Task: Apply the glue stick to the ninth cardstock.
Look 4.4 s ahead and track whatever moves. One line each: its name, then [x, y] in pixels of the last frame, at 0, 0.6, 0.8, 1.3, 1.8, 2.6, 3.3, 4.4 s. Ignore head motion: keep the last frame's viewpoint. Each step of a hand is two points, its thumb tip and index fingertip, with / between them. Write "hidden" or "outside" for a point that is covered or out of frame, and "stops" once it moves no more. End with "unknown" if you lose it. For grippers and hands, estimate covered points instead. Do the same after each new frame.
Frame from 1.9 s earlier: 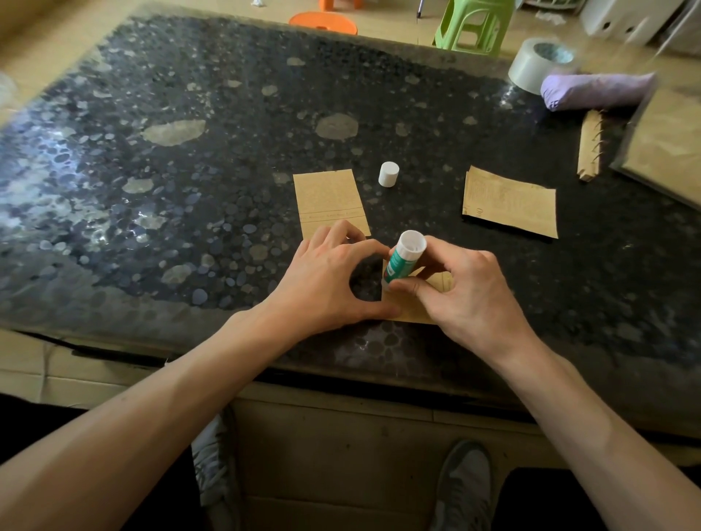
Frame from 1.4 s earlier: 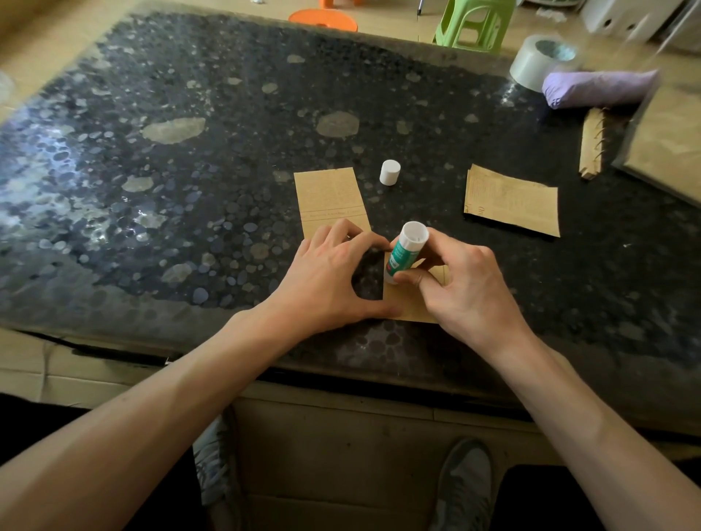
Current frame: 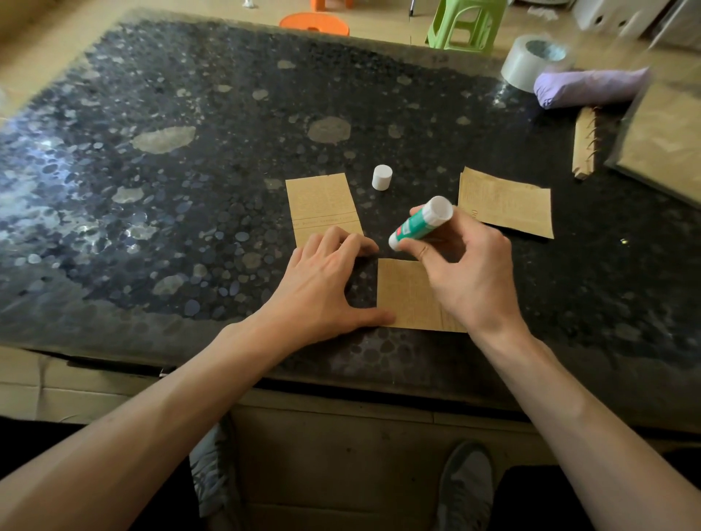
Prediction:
green and white glue stick: [419, 223] [408, 258] [407, 255] [404, 260] [398, 261] [393, 246] [389, 234] [400, 235]
left hand: [394, 317]/[378, 249] [395, 317]/[384, 254] [395, 317]/[384, 253] [396, 316]/[383, 253] [397, 315]/[382, 252] [395, 315]/[377, 247] [396, 316]/[371, 234] [393, 318]/[379, 255]
right hand: [403, 240]/[415, 216] [391, 278]/[393, 250] [396, 276]/[390, 245] [385, 284]/[402, 254] [387, 285]/[391, 255] [380, 267]/[388, 239] [379, 253]/[387, 226] [383, 255]/[399, 234]

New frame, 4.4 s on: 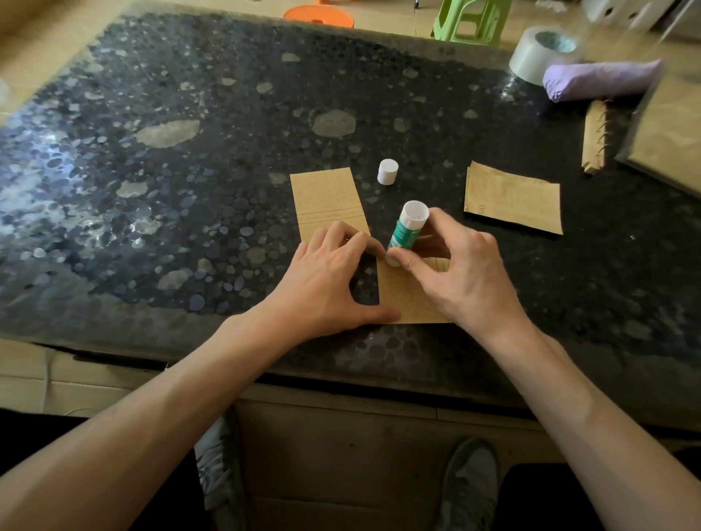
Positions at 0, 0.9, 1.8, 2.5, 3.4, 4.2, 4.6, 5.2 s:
green and white glue stick: [406, 230] [419, 232] [434, 233] [445, 233] [465, 235] [486, 236] [494, 235] [443, 236]
right hand: [389, 250]/[405, 229] [403, 252]/[421, 229] [419, 254]/[434, 230] [427, 252]/[445, 231] [447, 255]/[465, 225] [469, 256]/[489, 230] [477, 254]/[495, 229] [423, 250]/[431, 224]

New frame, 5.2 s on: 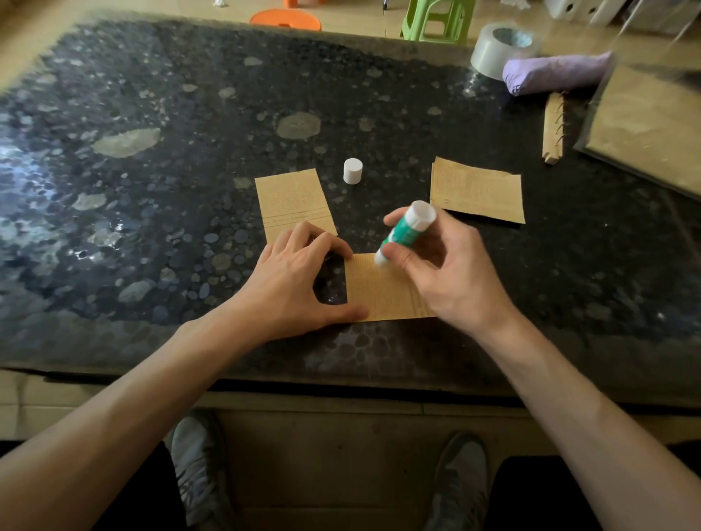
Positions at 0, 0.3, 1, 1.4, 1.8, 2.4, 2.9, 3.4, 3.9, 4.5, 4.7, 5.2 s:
green and white glue stick: [404, 231] [376, 237] [382, 237] [387, 235] [397, 236] [409, 238] [421, 240] [431, 240] [445, 238] [466, 233] [466, 214] [376, 237]
right hand: [385, 245]/[392, 219] [360, 256]/[370, 225] [369, 255]/[381, 233] [371, 253]/[388, 231] [379, 252]/[397, 235] [395, 255]/[407, 234] [407, 258]/[419, 236] [420, 259]/[427, 237] [431, 258]/[443, 232] [455, 249]/[461, 223] [444, 224]/[453, 204] [363, 252]/[362, 224]

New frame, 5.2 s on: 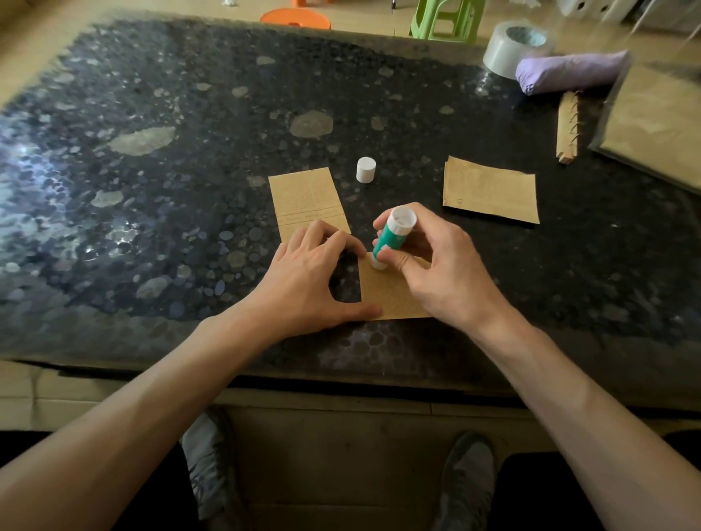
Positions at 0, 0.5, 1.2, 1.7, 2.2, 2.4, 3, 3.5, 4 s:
green and white glue stick: [391, 235] [382, 229] [404, 231] [423, 230] [439, 231] [446, 230] [462, 229] [472, 228] [435, 227]
right hand: [378, 251]/[377, 223] [366, 244]/[380, 218] [395, 247]/[399, 221] [411, 245]/[417, 219] [427, 246]/[435, 221] [434, 247]/[442, 219] [449, 244]/[461, 219] [462, 239]/[474, 214] [416, 238]/[423, 212]

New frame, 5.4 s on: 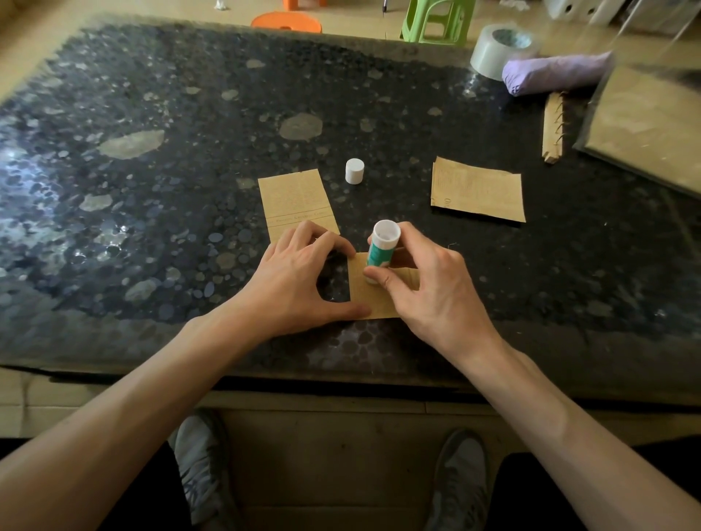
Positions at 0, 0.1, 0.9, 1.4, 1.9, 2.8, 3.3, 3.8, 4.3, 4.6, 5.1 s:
green and white glue stick: [380, 251] [382, 252] [397, 251] [416, 249] [428, 249] [464, 249] [501, 212] [397, 243] [384, 252] [383, 255] [394, 257]
right hand: [364, 268]/[377, 245] [368, 269]/[376, 242] [382, 269]/[392, 247] [401, 268]/[411, 248] [413, 268]/[422, 245] [446, 266]/[460, 244] [478, 219]/[490, 202] [382, 260]/[394, 234] [372, 270]/[372, 240] [368, 275]/[380, 251] [380, 276]/[391, 249]

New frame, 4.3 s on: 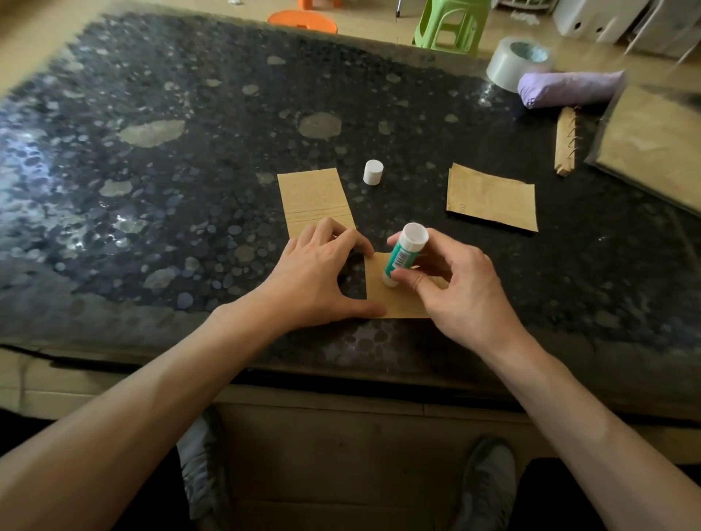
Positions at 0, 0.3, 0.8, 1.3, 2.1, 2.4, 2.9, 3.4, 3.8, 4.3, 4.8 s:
green and white glue stick: [403, 253] [403, 256] [412, 259] [416, 257] [430, 261] [435, 264] [447, 262] [461, 262] [479, 264] [500, 238] [410, 254]
right hand: [391, 271]/[392, 241] [387, 275]/[399, 253] [398, 277]/[410, 251] [401, 276]/[410, 251] [412, 279]/[427, 261] [423, 282]/[431, 257] [433, 280]/[444, 257] [446, 280]/[460, 261] [467, 281]/[474, 258] [479, 250]/[489, 225] [397, 271]/[411, 248]

